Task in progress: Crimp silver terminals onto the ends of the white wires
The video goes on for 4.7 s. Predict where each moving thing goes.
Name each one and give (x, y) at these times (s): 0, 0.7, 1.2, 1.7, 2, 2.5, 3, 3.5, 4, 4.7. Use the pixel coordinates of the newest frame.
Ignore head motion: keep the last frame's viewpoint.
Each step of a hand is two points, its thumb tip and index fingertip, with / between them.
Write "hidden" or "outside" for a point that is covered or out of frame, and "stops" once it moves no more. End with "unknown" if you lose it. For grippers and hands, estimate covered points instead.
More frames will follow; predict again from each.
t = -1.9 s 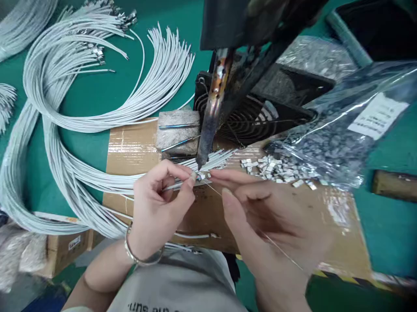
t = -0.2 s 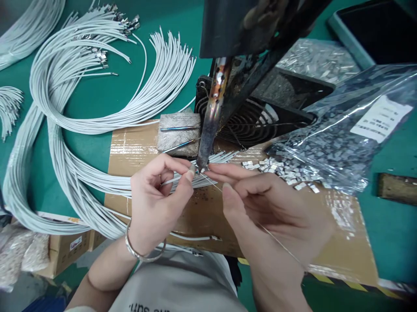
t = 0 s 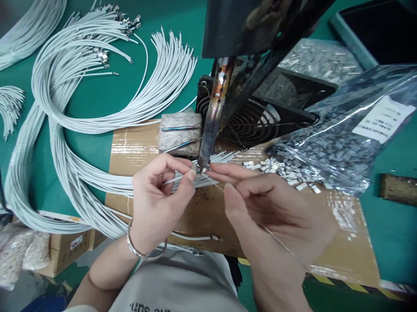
right hand: (220, 188)/(228, 204) (219, 186)/(227, 202) (220, 185)/(225, 201) (221, 184)/(226, 202) (219, 184)/(227, 202) (218, 186)/(224, 200) (219, 185)/(225, 201) (218, 184)/(223, 197) stops

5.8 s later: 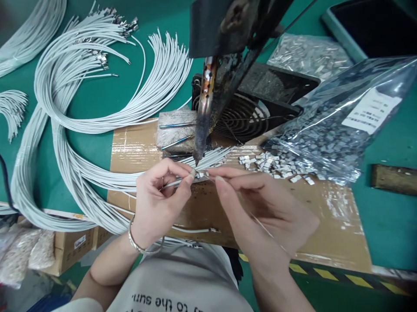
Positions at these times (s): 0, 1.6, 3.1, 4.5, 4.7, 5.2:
thin silver solder wire: (257, 219) hidden (274, 229) (250, 237) (260, 228) (266, 230)
white cable: (172, 184) (195, 227) stops
white cable: hidden (183, 196) (187, 204) (179, 195) stops
small silver connector: (201, 174) (218, 232) stops
small silver connector: hidden hidden (213, 206) (204, 196) (214, 195) (210, 191)
left hand: (195, 178)/(190, 186) (208, 192)/(202, 200) (204, 203)/(196, 208) (198, 192)/(194, 196) stops

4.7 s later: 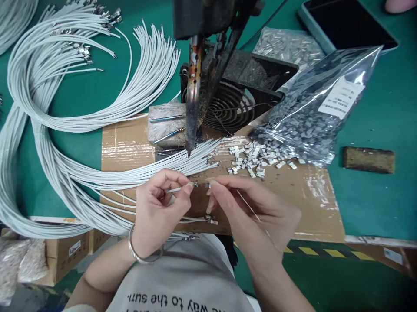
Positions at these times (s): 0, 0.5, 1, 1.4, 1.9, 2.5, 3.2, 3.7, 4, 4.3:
thin silver solder wire: (251, 211) (256, 212) (258, 213) (259, 212) (230, 183) (243, 207) (248, 200) stops
white cable: (174, 190) (171, 190) (173, 192) (174, 191) (170, 183) (167, 174) (166, 167) stops
small silver connector: (208, 185) (203, 181) (198, 186) (199, 186) (197, 175) (191, 165) (192, 157) stops
left hand: (192, 187)/(188, 190) (191, 186)/(188, 189) (192, 188)/(190, 192) (192, 188)/(190, 192) (188, 180)/(185, 183) (184, 170)/(180, 173) (184, 161)/(181, 165) stops
right hand: (209, 184)/(207, 184) (208, 178)/(204, 182) (201, 181)/(198, 185) (202, 181)/(198, 184) (234, 177)/(222, 162) (204, 178)/(210, 184) (207, 166)/(212, 176) (206, 165)/(211, 175) stops

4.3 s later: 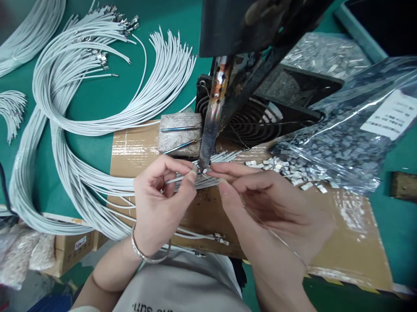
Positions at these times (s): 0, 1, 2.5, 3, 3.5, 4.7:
thin silver solder wire: (269, 230) (267, 230) (264, 226) (264, 225) (263, 226) (259, 225)
right hand: (217, 182)/(225, 196) (217, 183)/(223, 194) (217, 181)/(220, 192) (218, 182)/(221, 191) (215, 183)/(218, 191) (213, 184)/(217, 190)

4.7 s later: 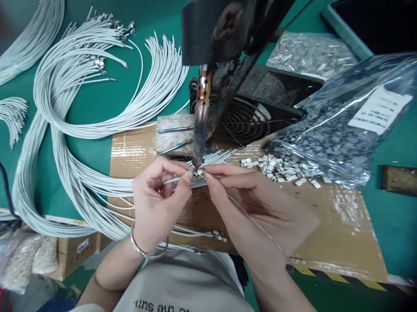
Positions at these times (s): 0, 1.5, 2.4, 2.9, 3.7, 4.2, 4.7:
thin silver solder wire: (251, 219) (251, 219) (248, 217) (246, 218) (255, 223) (257, 244) (259, 253)
white cable: (171, 180) (171, 181) (172, 181) (170, 181) (173, 193) (180, 225) (181, 230)
small silver connector: (200, 172) (200, 172) (200, 173) (199, 172) (203, 183) (201, 201) (203, 205)
left hand: (191, 175)/(189, 181) (192, 173)/(190, 180) (192, 174)/(190, 180) (189, 174)/(190, 181) (191, 187)/(191, 194) (194, 218)/(196, 223) (192, 225)/(195, 228)
right hand: (208, 182)/(211, 187) (210, 181)/(211, 188) (210, 182)/(209, 186) (208, 180)/(206, 185) (222, 180)/(217, 184) (210, 199)/(211, 213) (213, 206)/(213, 224)

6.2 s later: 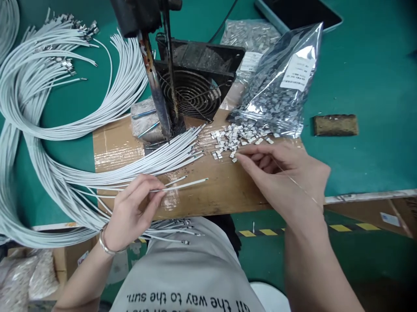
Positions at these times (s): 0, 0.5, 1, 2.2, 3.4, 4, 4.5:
thin silver solder wire: (298, 186) (293, 182) (230, 192) (226, 193) (234, 194) (230, 194) (231, 195)
white cable: (177, 186) (167, 191) (159, 187) (162, 197) (162, 188) stops
small silver connector: (235, 156) (232, 158) (183, 176) (182, 189) (184, 177) stops
left hand: (161, 193)/(167, 192) (185, 190)/(184, 196) (173, 178)/(175, 187) (183, 189)/(175, 199) (181, 180)/(179, 184) (181, 180)/(179, 185) (181, 184)/(179, 187)
right hand: (238, 155)/(240, 153) (232, 159)/(235, 160) (187, 176)/(184, 178) (187, 191)/(183, 198) (193, 178)/(188, 180) (194, 180)/(185, 179) (190, 181)/(180, 177)

